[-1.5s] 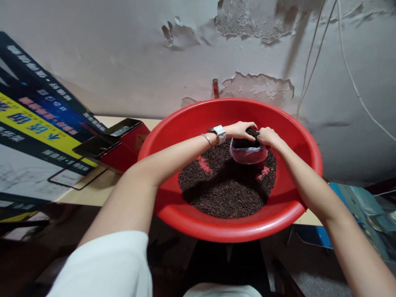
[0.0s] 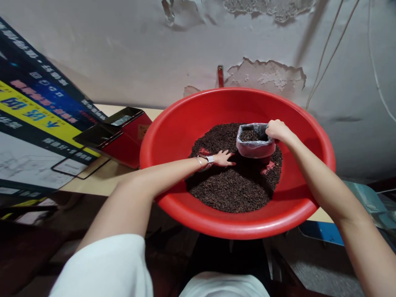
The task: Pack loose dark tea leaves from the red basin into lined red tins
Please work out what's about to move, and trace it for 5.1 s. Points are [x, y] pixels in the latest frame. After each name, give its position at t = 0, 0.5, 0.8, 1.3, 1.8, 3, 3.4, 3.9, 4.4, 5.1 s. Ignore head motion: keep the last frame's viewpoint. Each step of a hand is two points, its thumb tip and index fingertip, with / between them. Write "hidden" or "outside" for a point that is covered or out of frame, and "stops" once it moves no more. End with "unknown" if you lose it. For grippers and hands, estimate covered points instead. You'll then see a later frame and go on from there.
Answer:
left hand: [235, 165]/[232, 154] [237, 173]/[236, 160] [237, 173]/[236, 161] [231, 189]/[239, 168] unknown
right hand: [268, 130]/[269, 130] [269, 130]/[268, 128] [269, 130]/[269, 129] [269, 131]/[269, 129] [267, 131]/[268, 131] [265, 122]/[267, 134] stops

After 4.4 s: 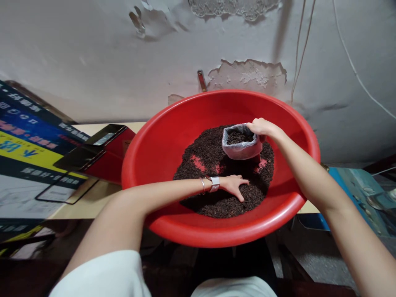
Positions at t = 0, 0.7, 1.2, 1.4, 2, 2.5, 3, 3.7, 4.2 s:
clear plastic liner bag: [241, 139] [241, 142] [241, 138] [242, 139] [243, 139] [243, 139] [243, 142] [251, 143] [243, 138]
left hand: [243, 205]/[249, 185] [248, 133]/[249, 124] [247, 170]/[246, 168] [260, 202]/[266, 182] [251, 210]/[258, 197] [241, 200]/[249, 189] [251, 128]/[249, 117] [253, 142]/[257, 138] [235, 142]/[233, 130]
right hand: [246, 124]/[253, 133] [247, 123]/[252, 135] [248, 122]/[253, 133] [249, 123]/[254, 133] [250, 123]/[254, 132] [250, 123]/[254, 133] [250, 124]/[254, 134] [249, 122]/[256, 135] [242, 134]/[253, 135]

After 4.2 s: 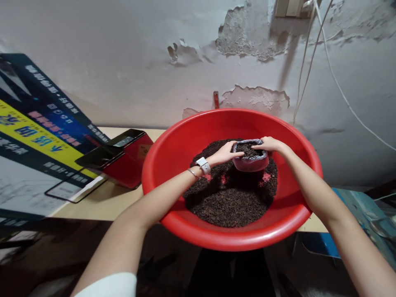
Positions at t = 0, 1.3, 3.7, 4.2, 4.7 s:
red square tea tin: [251, 160] [257, 162] [335, 211] stops
clear plastic liner bag: [250, 152] [256, 154] [347, 196] [367, 193] [363, 187]
left hand: [243, 154]/[241, 144] [245, 152]/[243, 158] unknown
right hand: [249, 148]/[259, 149] [260, 147]/[264, 153] [372, 191]/[379, 202] outside outside

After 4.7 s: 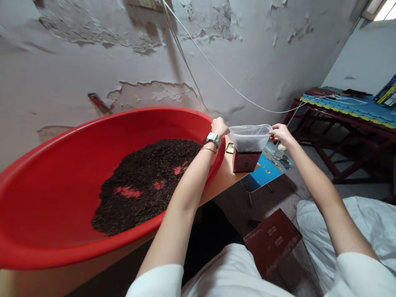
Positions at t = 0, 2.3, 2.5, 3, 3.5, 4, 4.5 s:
clear plastic liner bag: [249, 138] [250, 145] [251, 144] [252, 148] hidden hidden hidden
dark square tin lid: [231, 148] [231, 148] [231, 148] [231, 148] [238, 143] [245, 137] [248, 146]
right hand: [265, 135]/[268, 130] [251, 141]/[251, 143] [255, 143]/[253, 145] [251, 139]/[248, 138] [249, 139]/[248, 140] [253, 135]/[257, 136] [257, 141]/[260, 139]

